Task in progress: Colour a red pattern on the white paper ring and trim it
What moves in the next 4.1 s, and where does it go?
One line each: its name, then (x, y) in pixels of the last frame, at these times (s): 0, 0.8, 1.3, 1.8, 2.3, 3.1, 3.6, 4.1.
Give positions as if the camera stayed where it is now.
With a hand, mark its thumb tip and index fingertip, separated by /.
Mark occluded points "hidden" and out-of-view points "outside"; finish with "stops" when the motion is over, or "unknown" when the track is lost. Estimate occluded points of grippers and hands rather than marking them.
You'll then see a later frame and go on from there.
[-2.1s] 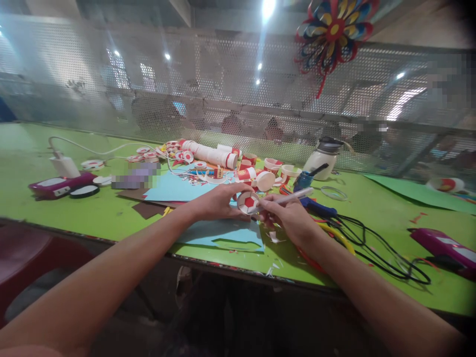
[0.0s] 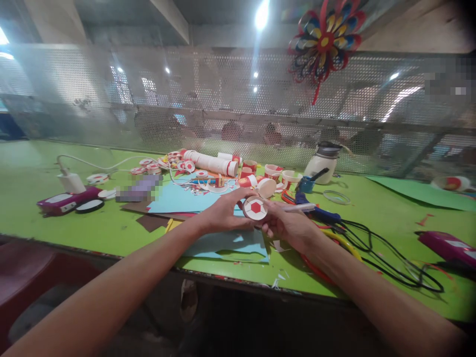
white paper disc with red hexagon: (256, 208) (250, 205) (251, 207) (251, 204) (252, 205) (252, 205) (252, 234) (250, 238)
translucent white pen: (289, 208) (306, 204) (297, 208) (295, 209) (294, 210) (294, 209) (302, 205) (299, 203)
left hand: (257, 223)/(261, 200) (252, 219)/(255, 198) (253, 219)/(257, 203) (252, 218)/(257, 202) (252, 218)/(257, 202) (253, 219)/(257, 203) (254, 252)/(252, 230) (250, 252)/(256, 227)
right hand: (261, 202)/(260, 210) (278, 192)/(277, 193) (269, 201)/(263, 206) (266, 205)/(266, 210) (264, 205)/(264, 212) (264, 206)/(264, 212) (276, 197)/(274, 194) (278, 193)/(275, 203)

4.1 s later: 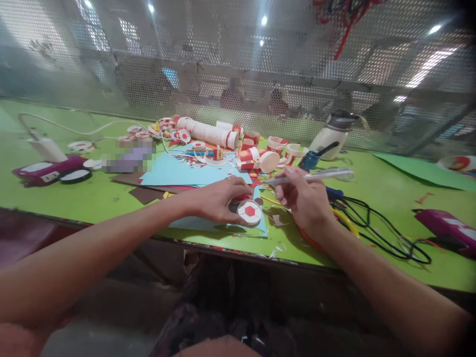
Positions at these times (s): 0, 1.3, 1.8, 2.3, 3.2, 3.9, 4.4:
translucent white pen: (307, 178) (296, 194) (292, 197) stops
left hand: (249, 226)/(255, 202) (251, 220)/(257, 210) stops
right hand: (284, 167)/(278, 178) (268, 198)/(266, 206) (265, 200)/(265, 211) (263, 200)/(265, 210) (264, 202)/(265, 212) (266, 205)/(268, 216) (265, 200)/(265, 210)

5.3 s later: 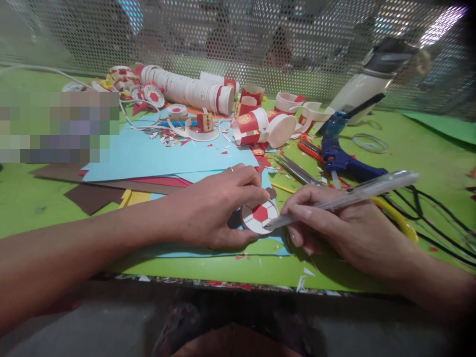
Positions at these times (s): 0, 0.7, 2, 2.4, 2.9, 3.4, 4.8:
white paper disc with red hexagon: (260, 214) (262, 218) (286, 203) (285, 221) (279, 211) (261, 205) (260, 217)
translucent white pen: (341, 201) (340, 206) (370, 206) (375, 206) (367, 206) (377, 212) (334, 194)
left hand: (257, 233)/(270, 213) (258, 236)/(272, 218) (276, 227)/(310, 189) (276, 246)/(300, 200) (273, 232)/(300, 195) (258, 225)/(289, 180) (253, 230)/(291, 187)
right hand: (287, 206)/(289, 224) (285, 214)/(287, 231) (293, 208)/(296, 189) (297, 199)/(297, 196) (295, 201)/(295, 194) (308, 195)/(301, 186) (289, 209)/(284, 219)

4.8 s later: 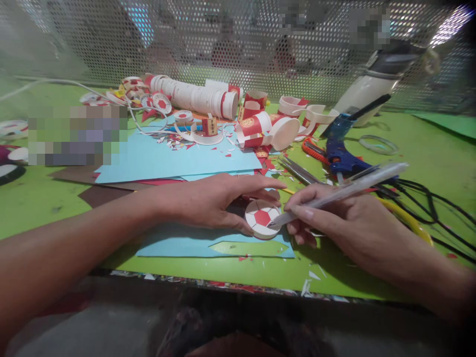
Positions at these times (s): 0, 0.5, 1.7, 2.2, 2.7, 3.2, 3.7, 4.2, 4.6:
left hand: (256, 231)/(294, 189) (257, 232)/(298, 192) (256, 233)/(296, 194) (257, 244)/(295, 198) (265, 245)/(298, 197) (266, 245)/(298, 199) (264, 245)/(298, 201) stops

